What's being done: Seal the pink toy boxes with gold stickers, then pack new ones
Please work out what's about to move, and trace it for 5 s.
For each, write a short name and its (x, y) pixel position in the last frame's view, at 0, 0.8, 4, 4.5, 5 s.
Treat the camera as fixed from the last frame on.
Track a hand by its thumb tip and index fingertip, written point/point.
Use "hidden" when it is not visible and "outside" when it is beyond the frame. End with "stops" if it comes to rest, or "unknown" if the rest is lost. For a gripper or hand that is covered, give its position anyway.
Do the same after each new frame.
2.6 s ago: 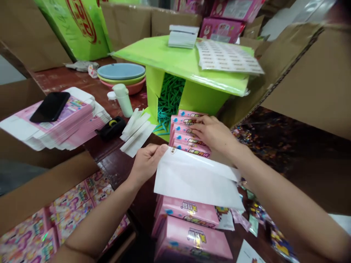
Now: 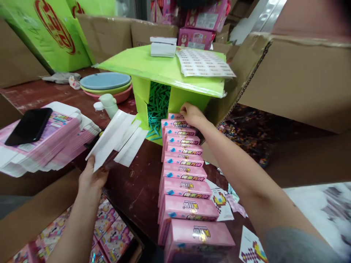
white sticker backing sheet: (111, 137) (132, 145) stops
stack of pink toy boxes: (185, 179) (185, 179) outside (43, 214) (67, 200)
left hand: (95, 155)/(97, 157) (109, 186)/(105, 183) outside/(24, 257) unknown

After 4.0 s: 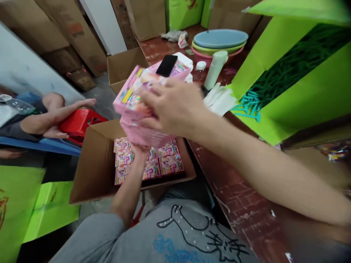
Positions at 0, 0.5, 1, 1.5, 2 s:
stack of pink toy boxes: (144, 110) (155, 119) (162, 120) stops
black smartphone: (167, 65) (167, 65) (167, 65) (169, 58) (225, 66)
right hand: (135, 124)/(138, 93) (152, 121)/(147, 115) (171, 128)/(170, 112) (200, 150)/(200, 139) (213, 155)/(215, 147)

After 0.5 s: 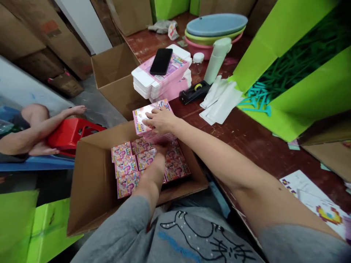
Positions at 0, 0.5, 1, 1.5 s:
stack of pink toy boxes: (154, 124) (161, 124) stops
black smartphone: (161, 61) (161, 61) (163, 52) (231, 55)
right hand: (150, 129)/(144, 121) (174, 134)/(171, 116) (208, 155)/(207, 141) (224, 158)/(224, 149)

